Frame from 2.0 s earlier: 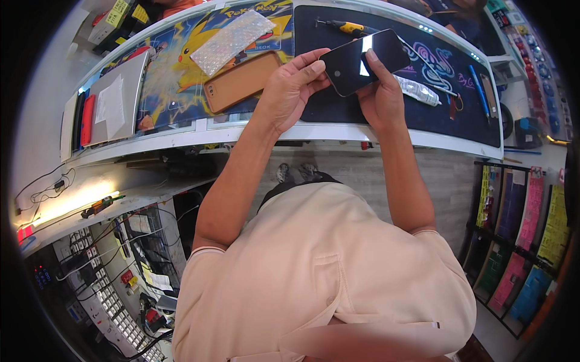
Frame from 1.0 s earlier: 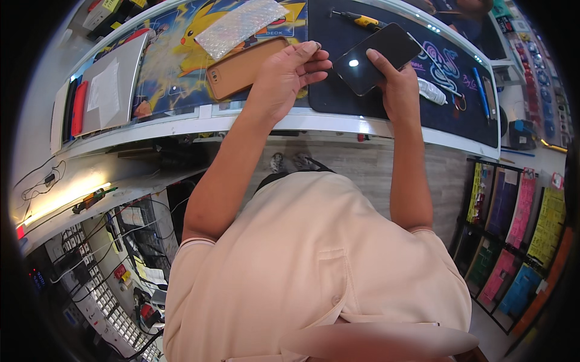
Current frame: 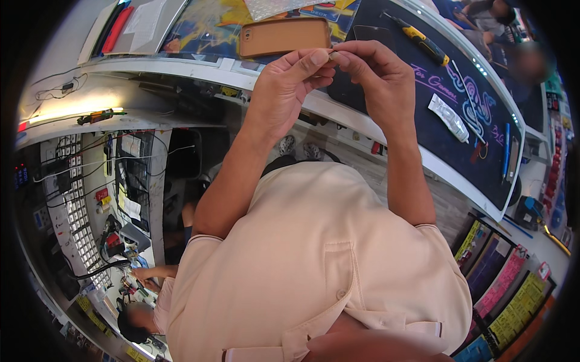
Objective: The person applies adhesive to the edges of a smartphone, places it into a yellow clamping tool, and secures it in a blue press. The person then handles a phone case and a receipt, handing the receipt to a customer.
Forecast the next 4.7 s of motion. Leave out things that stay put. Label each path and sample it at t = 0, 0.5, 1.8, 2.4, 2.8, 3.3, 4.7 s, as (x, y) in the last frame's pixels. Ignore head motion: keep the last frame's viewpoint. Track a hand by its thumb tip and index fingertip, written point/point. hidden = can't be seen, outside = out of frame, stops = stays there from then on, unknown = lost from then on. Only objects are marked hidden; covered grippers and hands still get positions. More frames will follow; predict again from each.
white paper receipt: hidden (115, 230) (124, 217) (147, 126) (284, 79) (485, 139) (475, 140)
small SIM card: (332, 54) hidden hidden hidden hidden (212, 91) hidden
left hand: (316, 51)/(330, 54) (323, 56)/(321, 50) (156, 252)/(158, 244) (156, 135)/(160, 127) (275, 81)/(278, 73) (205, 97)/(213, 85) (237, 294)/(238, 287)
right hand: (341, 54)/(337, 48) (349, 48)/(343, 46) (134, 215)/(123, 205) (175, 128)/(166, 87) (315, 82)/(323, 67) (493, 136)/(496, 135) (341, 145)/(335, 134)

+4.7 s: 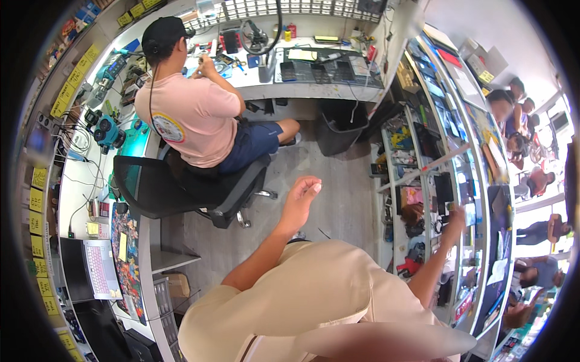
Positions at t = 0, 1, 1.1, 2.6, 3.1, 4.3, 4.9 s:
left hand: (319, 187)/(321, 186) (243, 148)/(245, 152) (242, 146)/(245, 150) (490, 260)/(489, 259) (489, 270)/(489, 266) (486, 279)/(493, 275) (488, 278)/(489, 275)
right hand: (459, 214)/(459, 209) (260, 76)/(261, 78) (260, 77)/(261, 80) (487, 273)/(500, 269) (491, 287)/(502, 283) (492, 286)/(502, 276) (491, 283)/(505, 275)

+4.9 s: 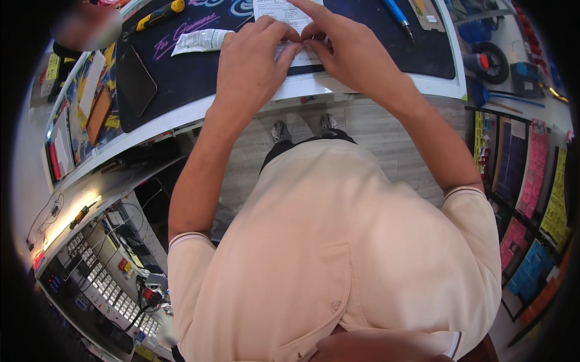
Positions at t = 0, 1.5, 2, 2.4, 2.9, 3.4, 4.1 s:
white paper receipt: (288, 20) (288, 20) (288, 20) (288, 20) (288, 20) (288, 20) outside
strip of clear tape: hidden (310, 10) (303, 40) (305, 43) (303, 38) (314, 42) hidden
left hand: (298, 46)/(292, 40) outside (298, 31)/(290, 25) (298, 27)/(286, 15) (295, 66)/(306, 41) (302, 69)/(305, 35) (308, 21)/(306, 13)
right hand: (311, 42)/outside (322, 33)/(325, 28) (311, 49)/(325, 59) (319, 58)/(328, 63) (326, 63)/(316, 47) (325, 34)/(338, 15) (321, 20)/(314, 18)

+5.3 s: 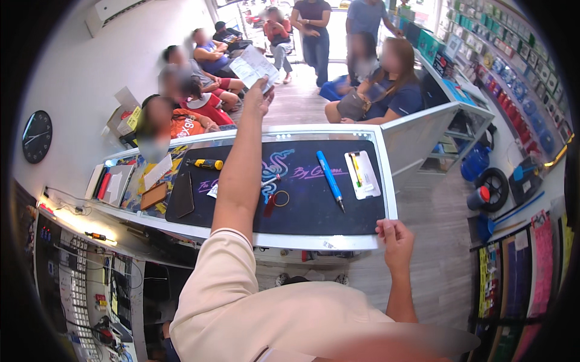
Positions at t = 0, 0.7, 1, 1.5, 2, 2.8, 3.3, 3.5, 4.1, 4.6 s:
white paper receipt: (255, 69) (263, 74) (266, 72) (258, 74) (304, 59) (426, 45) hidden hidden hidden hidden
left hand: (265, 77)/(264, 77) (269, 79)/(271, 79) (268, 76)/(273, 77) (270, 75)/(278, 77) (340, 88)/(332, 96) (452, 202)/(449, 202) (469, 163)/(464, 166) (451, 174)/(446, 176) (466, 180)/(463, 184) (443, 121)/(441, 123)
right hand: (385, 222)/(379, 224) (369, 235)/(370, 236) (374, 234)/(375, 236) (371, 233)/(372, 236) (370, 235)/(371, 238) (477, 202)/(474, 215) (507, 160)/(505, 166) (507, 148)/(507, 153) (479, 87)/(479, 92) (457, 70)/(459, 75)

